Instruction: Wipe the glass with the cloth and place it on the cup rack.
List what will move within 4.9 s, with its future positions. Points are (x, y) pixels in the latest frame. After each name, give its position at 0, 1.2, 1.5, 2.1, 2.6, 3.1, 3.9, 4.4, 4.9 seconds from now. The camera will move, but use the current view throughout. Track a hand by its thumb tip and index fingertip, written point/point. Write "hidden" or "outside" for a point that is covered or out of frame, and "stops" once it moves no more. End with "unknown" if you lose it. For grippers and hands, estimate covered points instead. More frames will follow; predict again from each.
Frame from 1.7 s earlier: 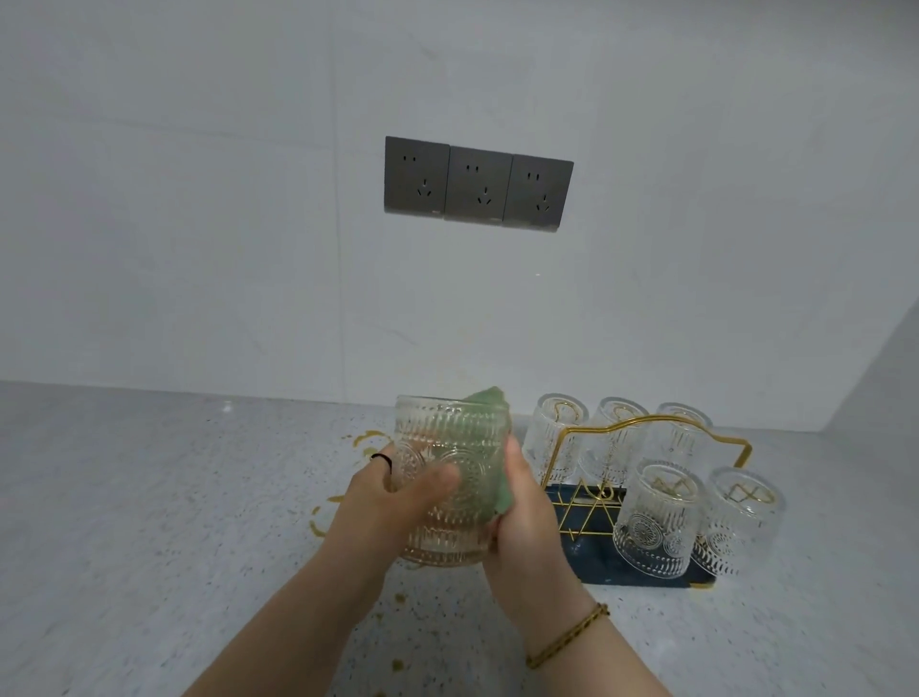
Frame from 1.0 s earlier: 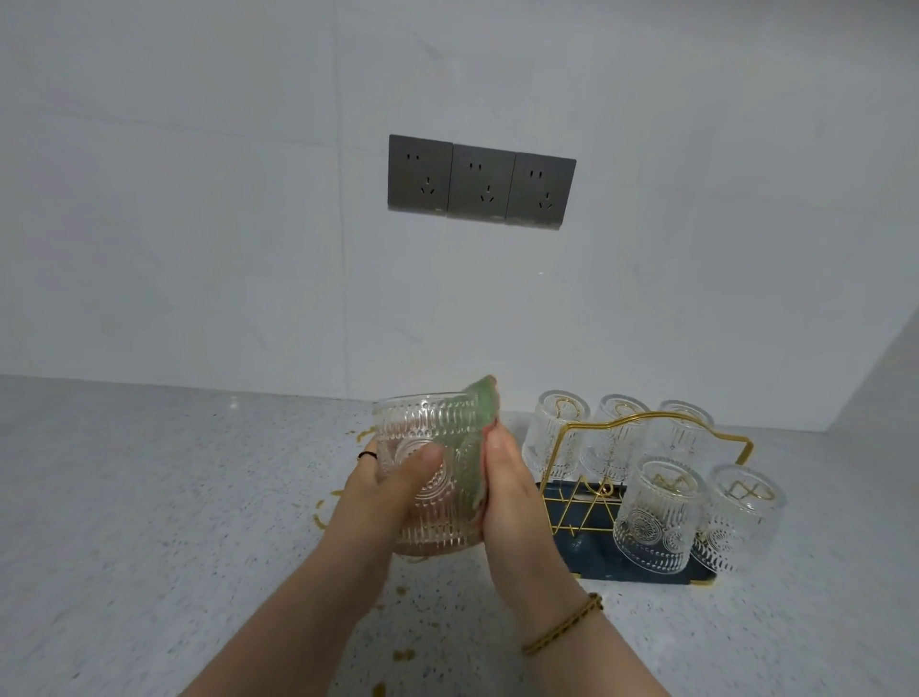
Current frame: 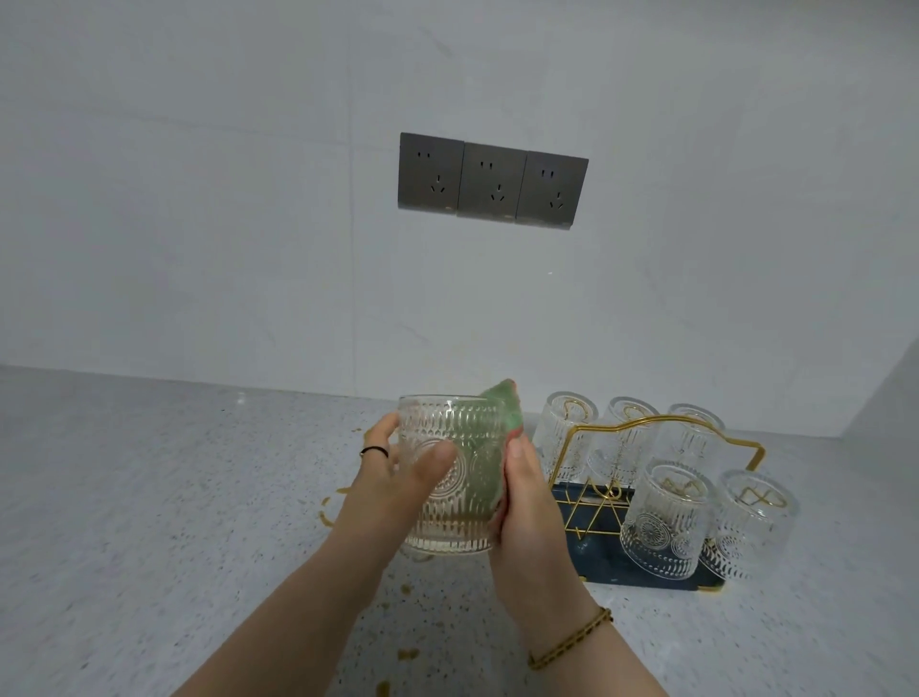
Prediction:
clear embossed drinking glass: (451, 473) (421, 447) (456, 464) (450, 455) (433, 451) (425, 455) (454, 464) (420, 434) (405, 426)
green and pink cloth: (490, 446) (455, 457) (485, 448) (498, 443) (486, 440) (475, 429) (503, 462) (458, 437) (441, 418)
left hand: (469, 432)/(417, 401) (431, 412)/(444, 423) (495, 448)/(462, 418) (456, 419)/(420, 395) (453, 428)/(463, 426) (434, 447)/(465, 431) (457, 425)/(442, 421) (456, 415)/(488, 446) (427, 404)/(476, 416)
right hand: (497, 429)/(459, 407) (431, 487)/(467, 401) (495, 429)/(436, 428) (476, 452)/(474, 408) (475, 431)/(450, 399) (465, 420)/(435, 392) (496, 450)/(447, 426) (430, 470)/(462, 391) (438, 438)/(431, 373)

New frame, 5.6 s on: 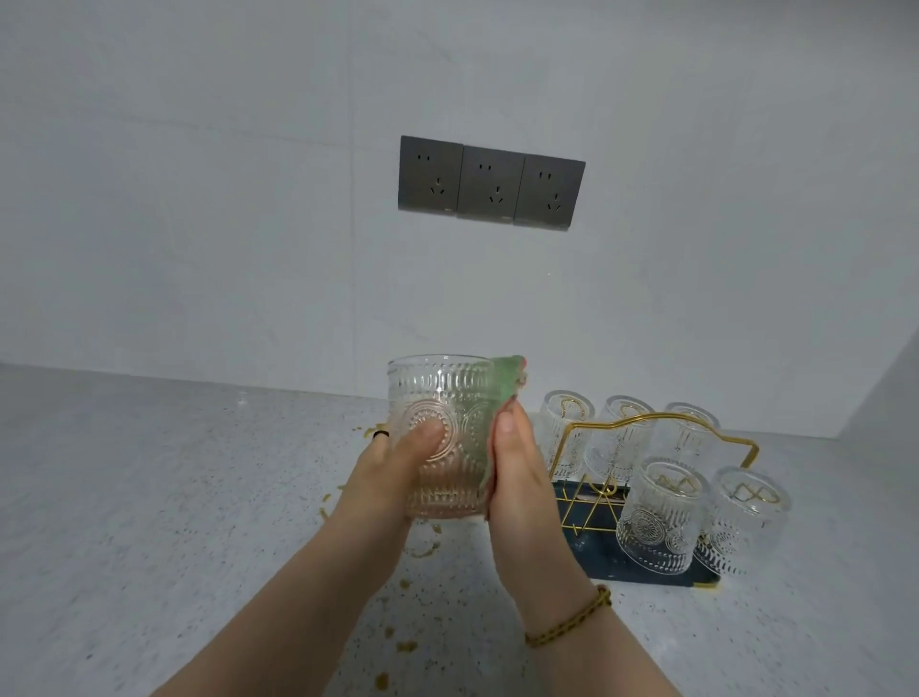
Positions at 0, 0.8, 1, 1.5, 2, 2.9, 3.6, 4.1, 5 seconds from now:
clear embossed drinking glass: (442, 435) (420, 432) (426, 431) (433, 446) (451, 465) (455, 511) (434, 509) (437, 510) (418, 524)
green and pink cloth: (491, 410) (461, 417) (478, 414) (490, 419) (497, 428) (479, 509) (448, 512) (448, 515) (430, 529)
left hand: (446, 427)/(461, 414) (442, 408)/(475, 426) (428, 422)/(477, 422) (455, 445)/(475, 415) (463, 466)/(464, 428) (455, 517)/(428, 458) (428, 528)/(423, 425) (406, 530)/(426, 446) (384, 547)/(404, 459)
right hand: (484, 405)/(460, 368) (432, 437)/(458, 365) (468, 421)/(451, 374) (484, 413)/(456, 377) (511, 422)/(472, 395) (473, 473)/(495, 505) (445, 521)/(417, 467) (445, 492)/(435, 451) (406, 539)/(405, 487)

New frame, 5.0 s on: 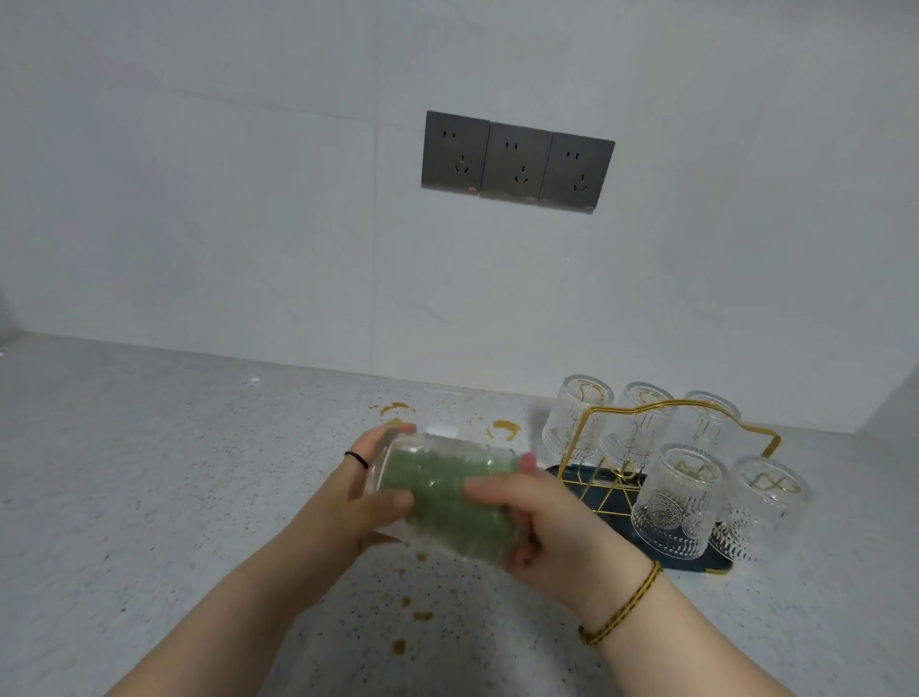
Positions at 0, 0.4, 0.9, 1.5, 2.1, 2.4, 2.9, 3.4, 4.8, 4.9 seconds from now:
clear embossed drinking glass: (447, 496) (444, 489) (442, 493) (431, 483) (443, 501) (435, 528) (441, 504) (433, 416) (447, 463) (465, 479)
green and pink cloth: (457, 502) (438, 508) (432, 511) (431, 489) (453, 506) (442, 536) (497, 416) (472, 520) (541, 439) (534, 400)
left hand: (417, 515)/(430, 434) (426, 452)/(452, 462) (416, 441)/(455, 455) (424, 461)/(438, 448) (413, 502)/(428, 449) (426, 523)/(450, 513) (454, 556)/(465, 501) (499, 494)/(448, 406) (479, 547)/(437, 437) (491, 566)/(454, 450)
right hand: (436, 510)/(431, 461) (432, 523)/(458, 545) (434, 540)/(448, 550) (416, 518)/(436, 512) (436, 506)/(432, 470) (441, 572)/(445, 564) (488, 419)/(502, 433) (482, 492)/(432, 476) (572, 398)/(554, 429) (555, 355)/(548, 400)

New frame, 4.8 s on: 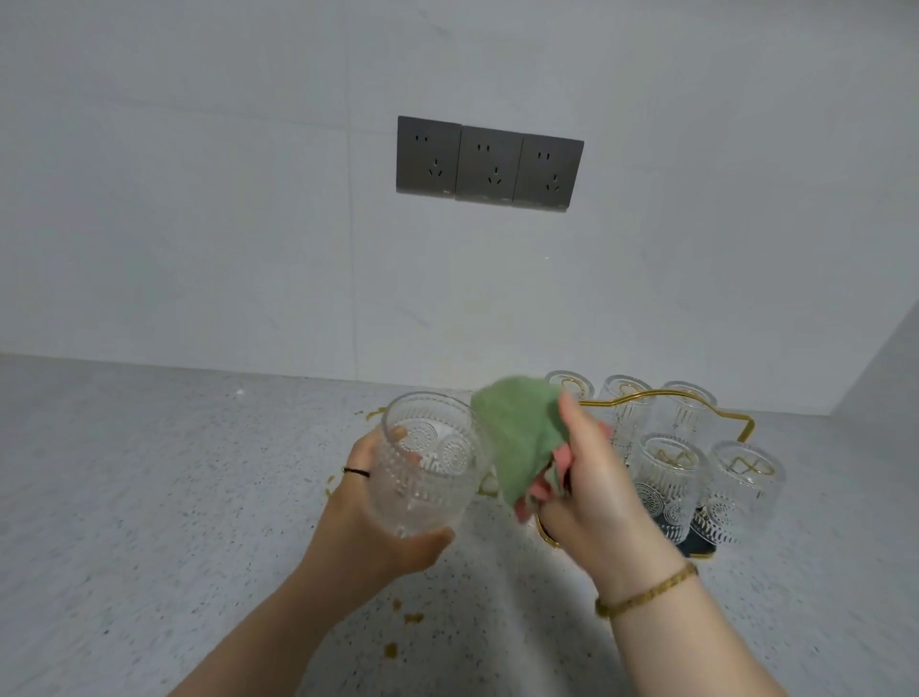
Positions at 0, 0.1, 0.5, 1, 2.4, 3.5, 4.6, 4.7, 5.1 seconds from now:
clear embossed drinking glass: (428, 463) (446, 477) (425, 479) (442, 493) (426, 501) (427, 505) (523, 434) (558, 425) (591, 457)
green and pink cloth: (520, 434) (510, 396) (451, 437) (471, 448) (453, 440) (466, 446) (633, 521) (663, 535) (682, 564)
left hand: (461, 544)/(417, 437) (474, 561)/(435, 449) (453, 551)/(427, 445) (479, 566)/(437, 438) (390, 450)/(445, 478) (399, 488)/(448, 477) (533, 416)/(506, 359) (577, 414)/(544, 347) (624, 460)/(606, 387)
right hand: (548, 392)/(532, 423) (528, 351)/(523, 395) (459, 411)/(432, 396) (444, 433)/(441, 432) (446, 450)/(434, 434) (448, 450)/(442, 437) (663, 498)/(619, 475) (710, 509)/(640, 491) (711, 537)/(678, 523)

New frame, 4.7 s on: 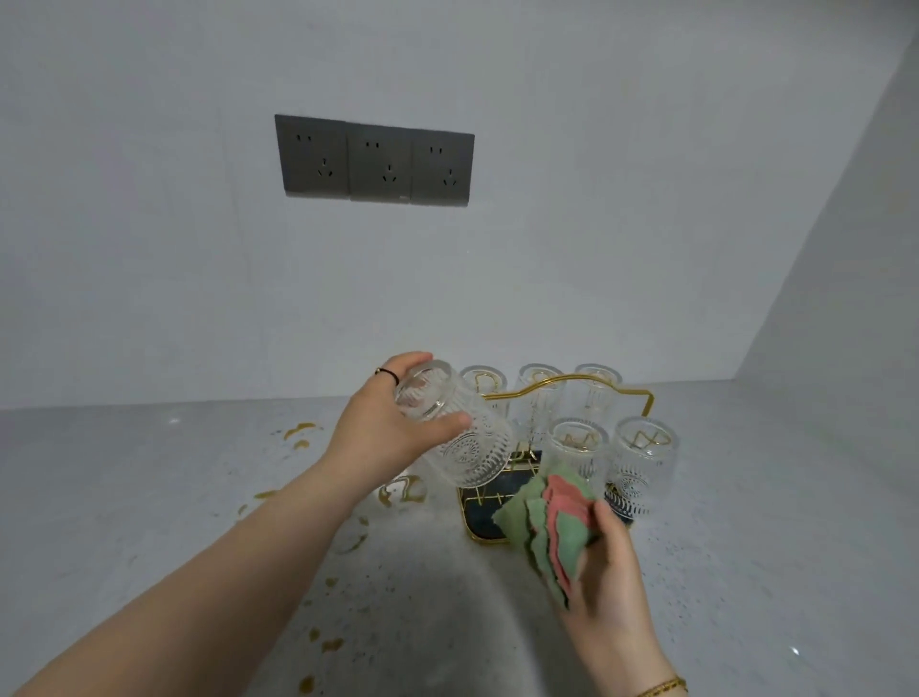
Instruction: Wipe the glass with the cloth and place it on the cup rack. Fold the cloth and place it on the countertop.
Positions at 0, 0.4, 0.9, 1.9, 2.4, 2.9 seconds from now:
clear embossed drinking glass: (457, 424) (502, 450) (501, 481) stops
green and pink cloth: (551, 523) (584, 545) (578, 556) (484, 602) (526, 606) (536, 585)
left hand: (468, 412)/(435, 346) (529, 449)/(510, 379) (534, 475)/(516, 408) (479, 569)/(472, 590) (486, 601)/(480, 581) (525, 635)/(533, 589)
right hand: (587, 492)/(533, 481) (611, 514)/(577, 506) (606, 526)/(569, 516) (467, 608)/(476, 574) (569, 589)/(583, 544) (566, 696)/(540, 636)

